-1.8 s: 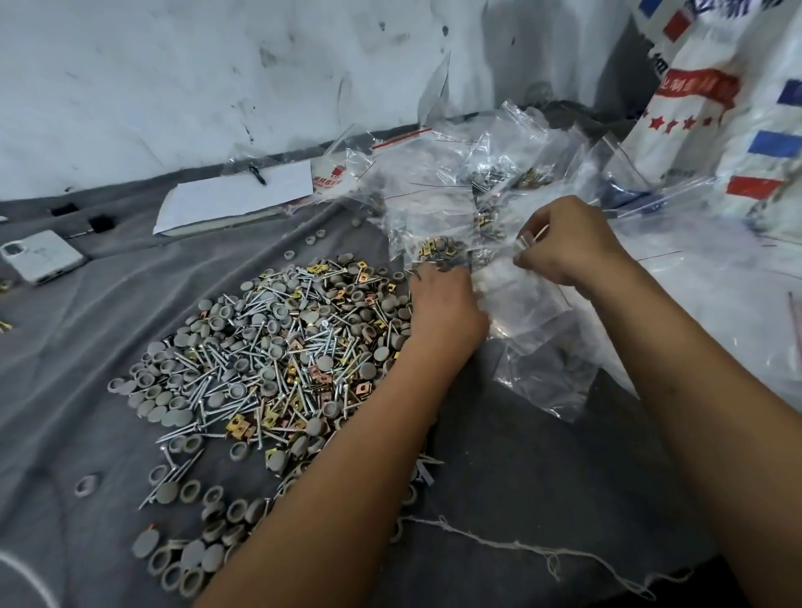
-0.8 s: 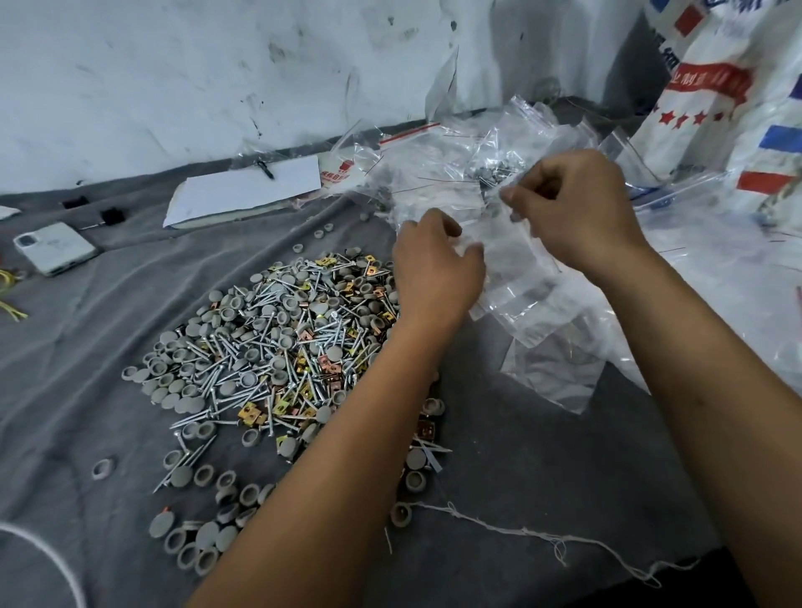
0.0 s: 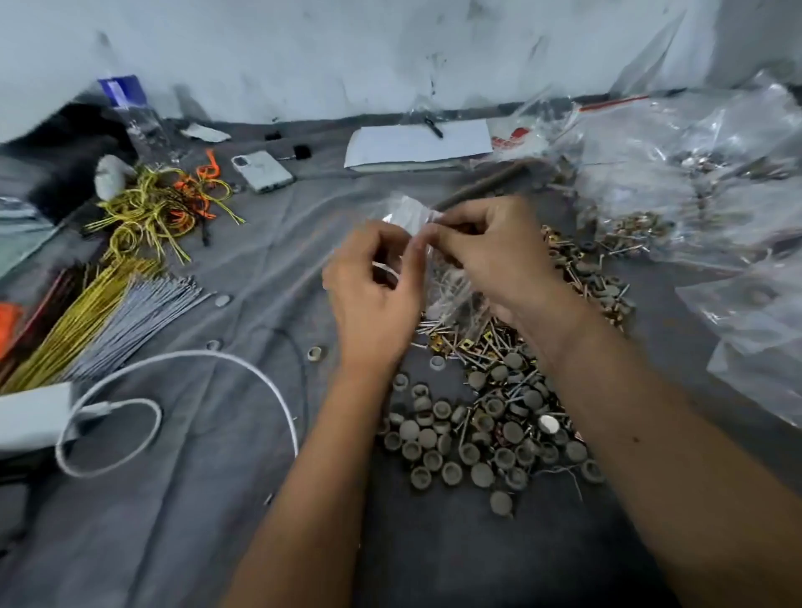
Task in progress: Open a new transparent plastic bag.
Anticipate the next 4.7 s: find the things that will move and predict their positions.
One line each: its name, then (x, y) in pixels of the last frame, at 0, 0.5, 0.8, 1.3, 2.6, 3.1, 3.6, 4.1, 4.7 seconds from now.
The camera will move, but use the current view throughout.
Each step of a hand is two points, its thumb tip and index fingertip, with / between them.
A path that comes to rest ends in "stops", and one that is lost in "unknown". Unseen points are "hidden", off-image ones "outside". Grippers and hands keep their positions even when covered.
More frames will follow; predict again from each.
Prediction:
small transparent zip bag: (416, 236) (440, 249) (441, 245) (441, 253) (418, 249) (432, 254) (448, 251) (446, 253) (460, 248)
spare transparent zip bag: (449, 286) (483, 297) (487, 298) (499, 297) (585, 244) (626, 277) stops
left hand: (413, 233)/(408, 255) (489, 293)/(471, 289) (461, 279)/(471, 285) (451, 270)/(457, 285) (424, 264)/(431, 274) (449, 268)/(451, 291) (450, 266)/(455, 283) (457, 266)/(452, 283) (455, 267)/(467, 269)
right hand: (418, 233)/(422, 226) (465, 250)/(483, 275) (470, 251)/(478, 273) (492, 232)/(490, 256) (624, 222)/(640, 197) (454, 293)/(449, 287) (462, 284)/(456, 287) (461, 286)/(465, 289) (458, 268)/(467, 281)

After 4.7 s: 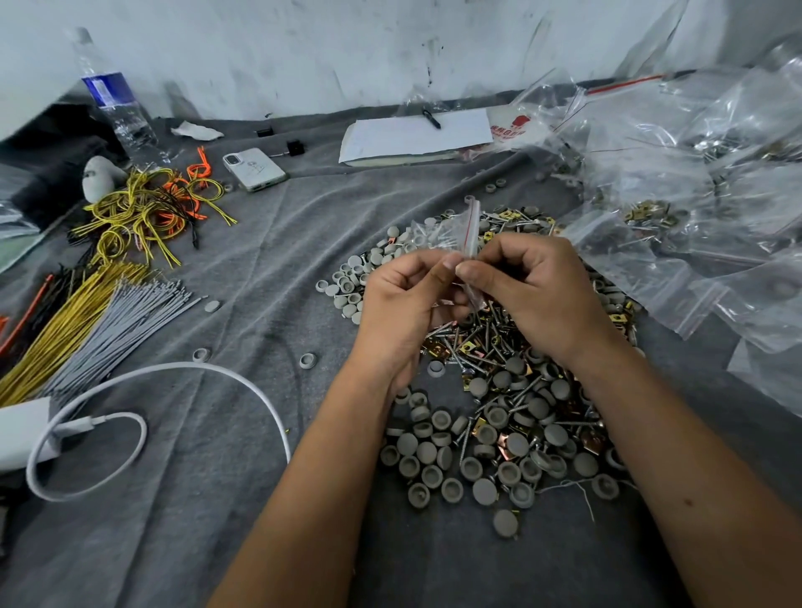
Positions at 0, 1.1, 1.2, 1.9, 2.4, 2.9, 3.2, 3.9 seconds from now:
small transparent zip bag: (459, 244) (448, 254) (449, 251) (452, 259) (457, 267) (450, 254) (451, 252) (461, 256)
left hand: (454, 265)/(466, 267) (441, 274)/(452, 279) (445, 274)/(454, 277) (449, 275)/(458, 281) (450, 261)/(450, 283) (449, 268)/(451, 287) (447, 272)/(453, 285) (456, 268)/(460, 289)
right hand: (457, 266)/(466, 279) (449, 284)/(468, 293) (453, 277)/(466, 288) (465, 279)/(473, 304) (463, 270)/(457, 293) (460, 288)/(459, 295) (461, 284)/(460, 290) (464, 259)/(464, 289)

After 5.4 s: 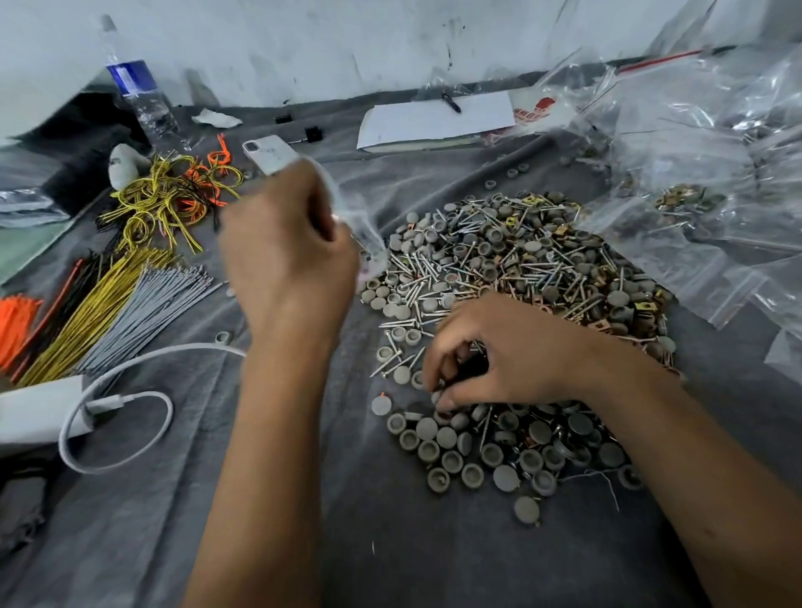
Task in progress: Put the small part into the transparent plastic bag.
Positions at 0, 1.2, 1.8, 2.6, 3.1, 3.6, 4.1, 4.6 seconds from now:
small transparent zip bag: (353, 232) (436, 272) (430, 281) (434, 273) (429, 269) (440, 273) stops
left hand: (312, 227)/(317, 228) (426, 265)/(414, 266) (418, 265)/(410, 266) (418, 263)/(409, 267) (405, 257)/(400, 262) (426, 260)/(413, 261) stops
right hand: (431, 408)/(424, 390) (458, 281)/(460, 263) (431, 352)/(435, 350) (457, 273)/(458, 265) (446, 369)/(447, 350) (446, 376)/(451, 354) (447, 354)/(460, 346) (452, 332)/(461, 319)

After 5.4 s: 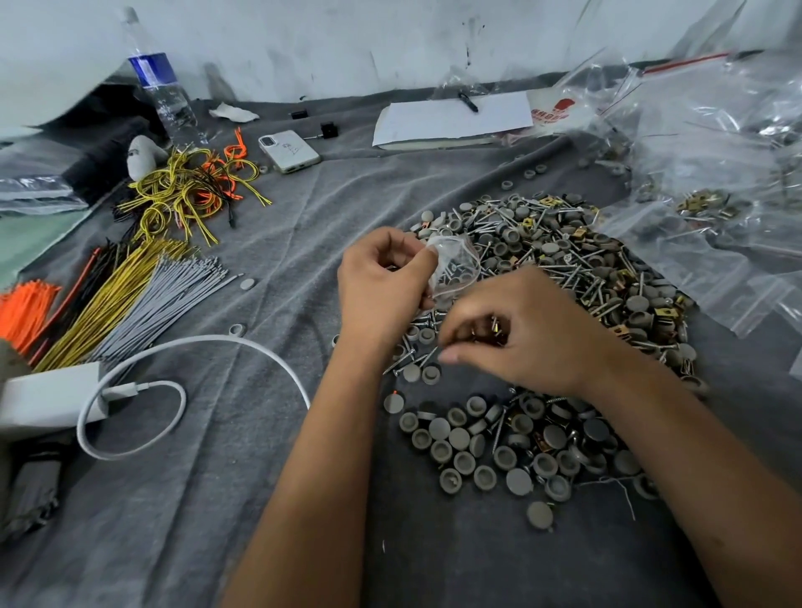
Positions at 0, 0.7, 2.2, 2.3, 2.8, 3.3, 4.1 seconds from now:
gray plastic cap: (431, 375) (455, 279) hidden hidden hidden hidden hidden
gray plastic cap: (411, 372) (411, 372) (464, 269) hidden hidden hidden hidden
left hand: (427, 253)/(423, 260) (433, 256)/(430, 261) (440, 257)/(432, 263) (441, 256)/(433, 262) (443, 257)/(437, 265) (425, 245)/(420, 253) (424, 248)/(419, 254)
right hand: (437, 357)/(440, 344) (460, 285)/(463, 277) (475, 272)/(473, 258) (476, 271)/(474, 256) (476, 274)/(479, 255) (423, 366)/(465, 348) (475, 277)/(471, 270)

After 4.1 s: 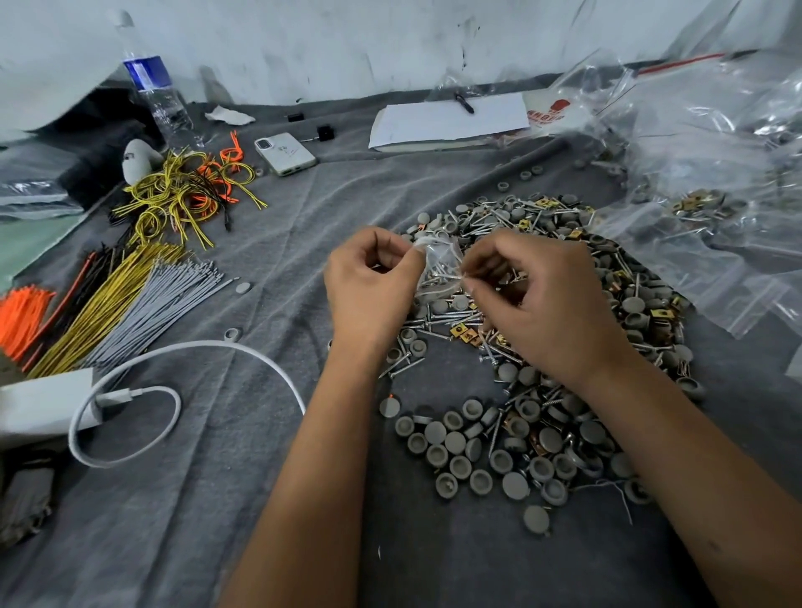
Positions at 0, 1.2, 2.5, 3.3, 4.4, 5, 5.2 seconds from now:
small transparent zip bag: (437, 265) (417, 255) (448, 270) (436, 260) (453, 270) (439, 264) (433, 263)
left hand: (419, 251)/(414, 257) (392, 240)/(387, 247) (435, 257)/(427, 263) (418, 241)/(410, 251) (442, 258)/(435, 263) (414, 245)/(411, 253) (407, 243)/(405, 251)
right hand: (469, 280)/(465, 273) (443, 322)/(440, 308) (466, 280)/(473, 267) (433, 323)/(435, 316) (473, 283)/(474, 270) (448, 281)/(468, 299) (431, 349)/(440, 329)

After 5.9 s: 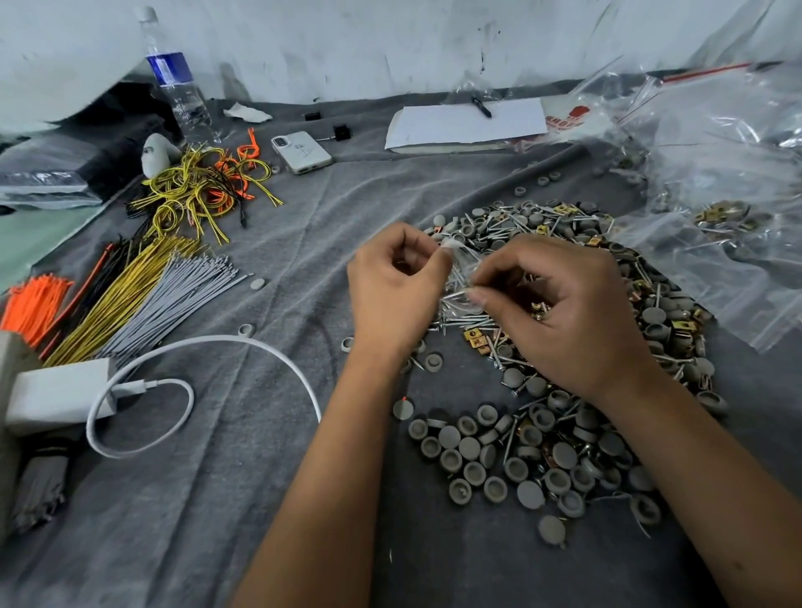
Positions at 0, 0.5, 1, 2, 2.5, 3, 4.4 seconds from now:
small transparent zip bag: (459, 272) (466, 272) (442, 259) (429, 257) (467, 272) (435, 253) (451, 285)
left hand: (443, 250)/(437, 259) (460, 254)/(451, 263) (417, 239)/(413, 250) (404, 235)/(399, 245) (452, 249)/(448, 256) (401, 232)/(400, 242) (482, 284)/(476, 276)
right hand: (474, 290)/(479, 281) (470, 303)/(480, 285) (430, 351)/(448, 341) (491, 264)/(490, 261) (491, 283)/(490, 271) (504, 273)/(506, 264) (505, 271)/(496, 249)

